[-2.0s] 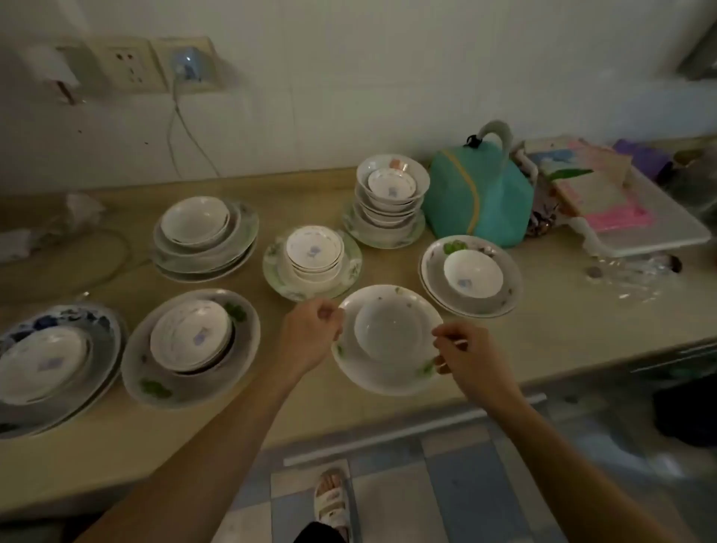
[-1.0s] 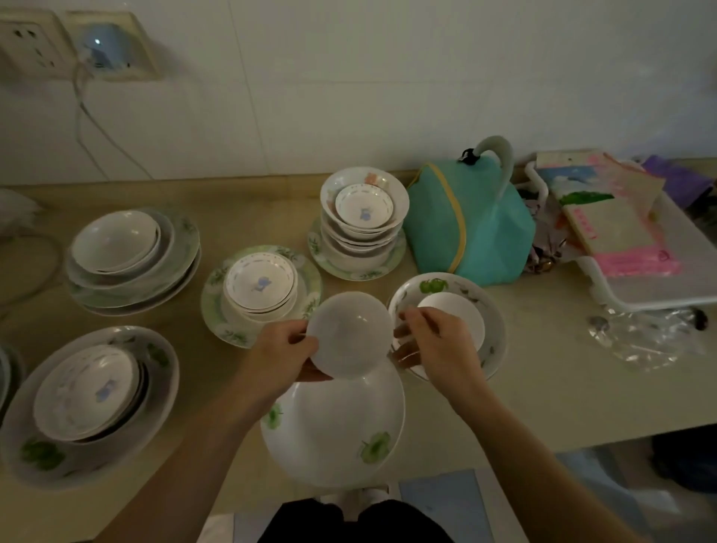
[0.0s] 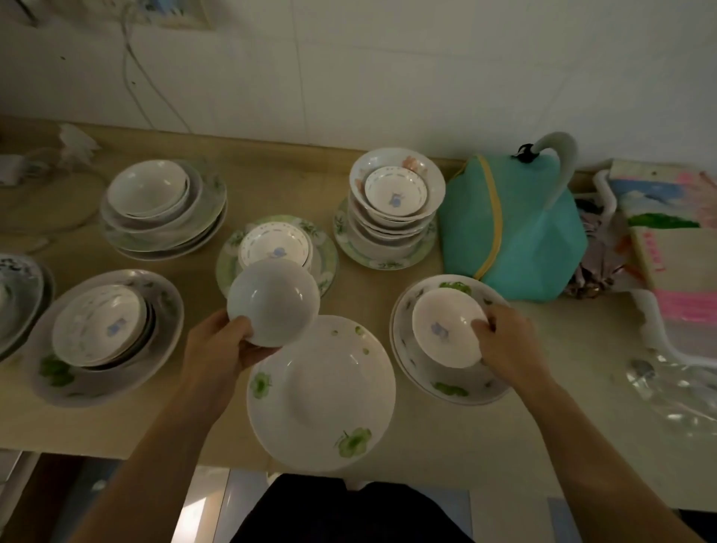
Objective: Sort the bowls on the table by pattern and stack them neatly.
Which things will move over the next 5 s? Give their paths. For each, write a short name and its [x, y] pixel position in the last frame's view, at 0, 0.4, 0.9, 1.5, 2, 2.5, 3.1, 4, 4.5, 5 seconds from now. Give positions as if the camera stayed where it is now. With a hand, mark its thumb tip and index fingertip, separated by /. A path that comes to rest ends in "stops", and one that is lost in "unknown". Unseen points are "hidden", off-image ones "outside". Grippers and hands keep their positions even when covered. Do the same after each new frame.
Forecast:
plain white bowl: [273, 302] [291, 292] [303, 330] hidden hidden hidden hidden hidden hidden hidden
white bowl with blue motif: [449, 327] [380, 281] [337, 304] [290, 315] [188, 399] [205, 398] [218, 373] [200, 392] stops
white plate with green flowers: [322, 393] [322, 393] [322, 393] [322, 393] [322, 393] [325, 390] [325, 373] [329, 392] stops
deep dishes with green apple pattern: [454, 339] [454, 339] [454, 339] [454, 339] [454, 339] [454, 339] [454, 339] [454, 339] [459, 338] [467, 331]
left hand: [250, 326]/[258, 311] [271, 306]/[274, 286] [282, 279]/[305, 269] [272, 325]/[276, 291] [163, 407]/[143, 376] [182, 421]/[179, 386] [201, 399]/[184, 371] [248, 387]/[231, 382] [414, 288]/[405, 269] [421, 283]/[428, 276]
right hand: [477, 321]/[477, 315] [400, 269]/[394, 269] [372, 286]/[364, 297] [326, 286]/[322, 307] [298, 351]/[303, 324] [366, 428]/[376, 430] [367, 412]/[361, 397] [482, 369]/[467, 386] [519, 374]/[498, 375] [529, 369]/[518, 363]

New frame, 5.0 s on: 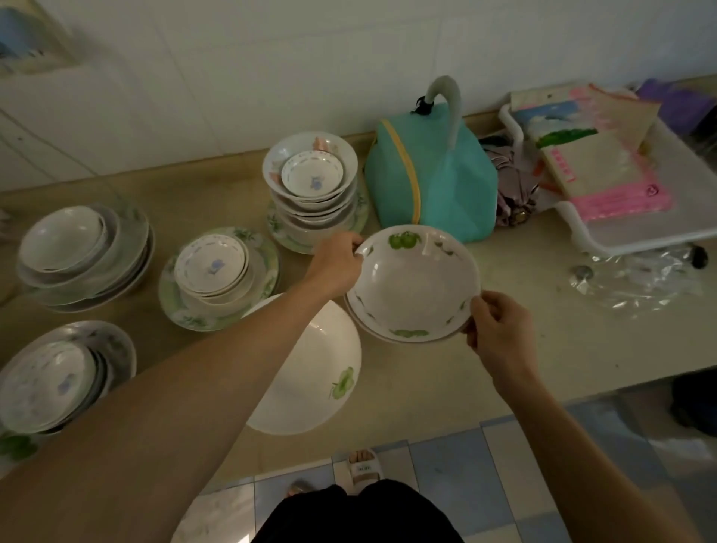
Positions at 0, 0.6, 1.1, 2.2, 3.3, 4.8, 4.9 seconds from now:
deep dishes with green apple pattern: [412, 283] [306, 305] [288, 357] [339, 340] [414, 300] stops
left hand: [359, 252]/[365, 244] [239, 281]/[248, 264] [222, 343]/[232, 328] [281, 318]/[297, 301] [207, 297]/[204, 284] [88, 374]/[84, 364] [34, 379]/[18, 368]
right hand: [474, 300]/[465, 298] [382, 307]/[373, 306] [350, 351]/[345, 346] [387, 365]/[378, 373] [331, 313]/[321, 307] [251, 341]/[255, 315] [213, 343]/[206, 322]

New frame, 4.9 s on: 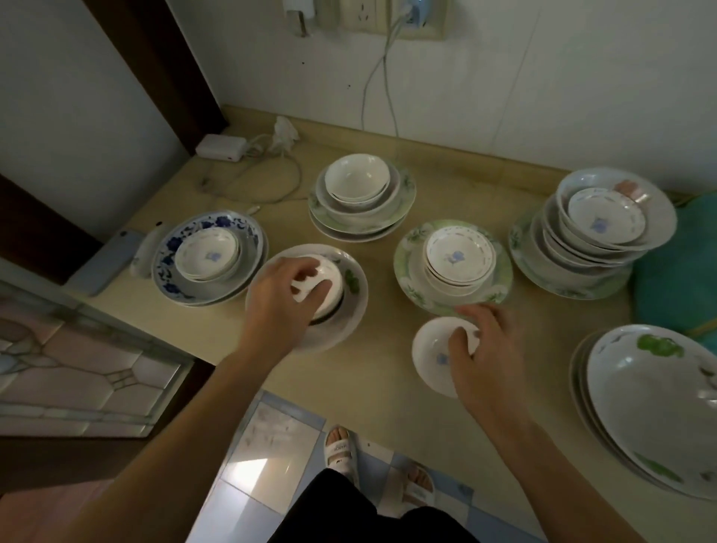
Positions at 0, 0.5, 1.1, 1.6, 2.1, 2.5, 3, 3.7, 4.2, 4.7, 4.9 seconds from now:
white bowl with blue motif: [446, 355] [446, 355] [446, 355] [446, 355] [446, 355] [446, 355] [446, 355] [446, 355] [446, 355] [474, 360] [507, 378]
small saucer with blue motif: [314, 280] [310, 288] [326, 280] [370, 252] [370, 256] [385, 258] [395, 259] [409, 266] [401, 289] [406, 318] [411, 344]
small saucer with blue motif: [459, 253] [459, 253] [459, 253] [459, 253] [459, 253] [462, 257] [473, 233] [411, 263] [402, 287] [407, 314] [411, 341]
left hand: [327, 286]/[318, 271] [286, 270]/[295, 260] [288, 267]/[296, 260] [344, 225]/[375, 236] [348, 239]/[369, 242] [364, 243]/[379, 248] [378, 240]/[392, 244] [393, 278]/[408, 247] [379, 296]/[399, 271] [392, 330]/[403, 295] [393, 358]/[403, 323]
right hand: [458, 334]/[457, 312] [319, 282]/[340, 277] [354, 282]/[347, 272] [399, 260]/[389, 248] [492, 256]/[502, 254] [486, 263]/[500, 258] [495, 259]/[483, 255] [441, 268]/[424, 261] [501, 333]/[499, 343] [501, 384]/[484, 388] [532, 402]/[514, 411]

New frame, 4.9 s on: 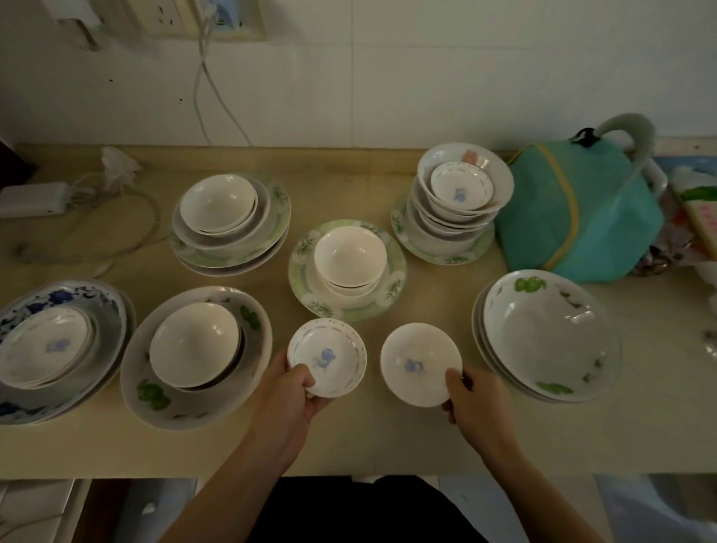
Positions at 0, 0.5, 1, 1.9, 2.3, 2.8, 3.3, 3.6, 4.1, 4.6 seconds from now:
white bowl with blue motif: [421, 364] [425, 362] [422, 358] [419, 347] stops
plain white bowl: [351, 256] [351, 256] [351, 256] [351, 256] [350, 256] [349, 234] [327, 223] [330, 218] [346, 216] [340, 212]
white bowl with blue motif: hidden hidden hidden hidden hidden [352, 265] [352, 265] [351, 254] [352, 245] [347, 246]
left hand: [313, 382]/[314, 342] [313, 377]/[317, 351] [303, 384]/[308, 350] [324, 241]/[309, 237] [322, 249]/[311, 249] [315, 226]/[314, 226] [294, 235]/[295, 235] [299, 234]/[293, 233] [310, 224]/[315, 223] [311, 214]/[320, 210]
right hand: [451, 372]/[438, 387] [451, 368]/[441, 382] [448, 364]/[438, 372] [381, 247]/[387, 234] [382, 245]/[381, 245] [385, 229]/[390, 228] [377, 249]/[383, 267] [386, 249]/[381, 263] [388, 227]/[383, 246] [380, 219]/[373, 239]

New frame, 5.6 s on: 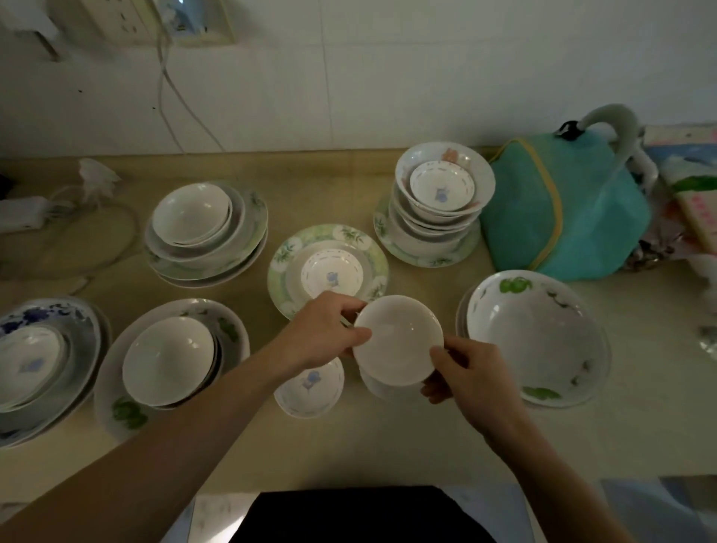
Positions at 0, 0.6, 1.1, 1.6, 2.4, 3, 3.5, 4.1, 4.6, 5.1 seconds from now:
plain white bowl: [398, 339] [401, 358] [402, 351] stops
small saucer with blue motif: [332, 275] [332, 275] [332, 275] [334, 272] [313, 374] [302, 380] stops
glossy white bowl: [168, 359] [168, 359] [168, 359] [168, 359] [168, 359] [168, 359] [168, 359] [167, 357] [113, 304] [136, 331]
left hand: [368, 330]/[382, 316] [377, 352]/[370, 332] [352, 302]/[338, 242] [350, 301]/[330, 238] [335, 405]/[303, 336] [326, 396]/[293, 335] [120, 341]/[122, 332] [133, 339]/[145, 330] [102, 303]/[108, 302] [108, 326]/[113, 323]
right hand: [434, 348]/[419, 344] [434, 365]/[426, 341] [408, 364]/[426, 332] [373, 401]/[408, 322] [367, 385]/[378, 335] [340, 363]/[351, 335] [188, 368]/[193, 321] [172, 408]/[188, 325] [115, 341]/[156, 279] [156, 412]/[165, 310]

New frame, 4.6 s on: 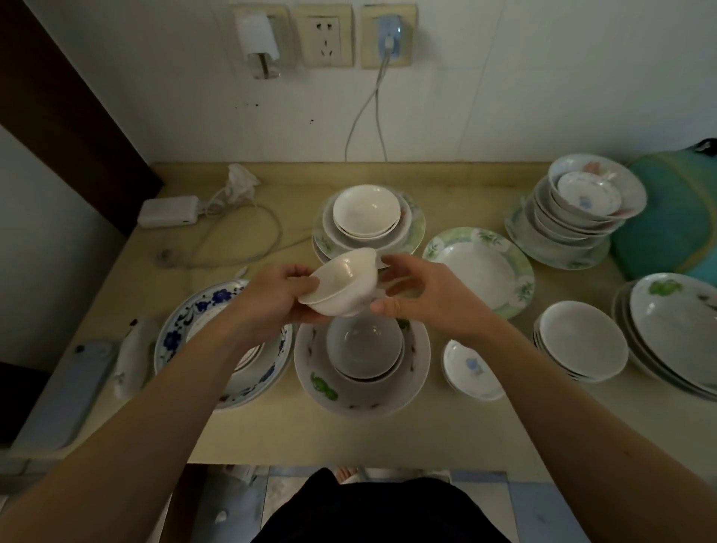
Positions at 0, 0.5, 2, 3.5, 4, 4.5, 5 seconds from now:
glossy white bowl: [342, 282] [337, 310] [356, 338] [362, 341] [361, 340] [360, 325] [535, 275]
dark-sided bowls with white inside: [365, 347] [365, 347] [399, 364] hidden [380, 375] [389, 358] [652, 312]
left hand: [317, 282]/[322, 282] [312, 305]/[315, 303] [323, 320]/[322, 327] [331, 329]/[337, 330] [335, 328]/[339, 324] [324, 317]/[337, 314] [485, 264]/[501, 261]
right hand: [368, 311]/[375, 262] [367, 383]/[362, 293] [380, 362]/[366, 299] [389, 369]/[386, 321] [374, 385]/[368, 306] [376, 372]/[378, 291] [555, 330]/[574, 244]

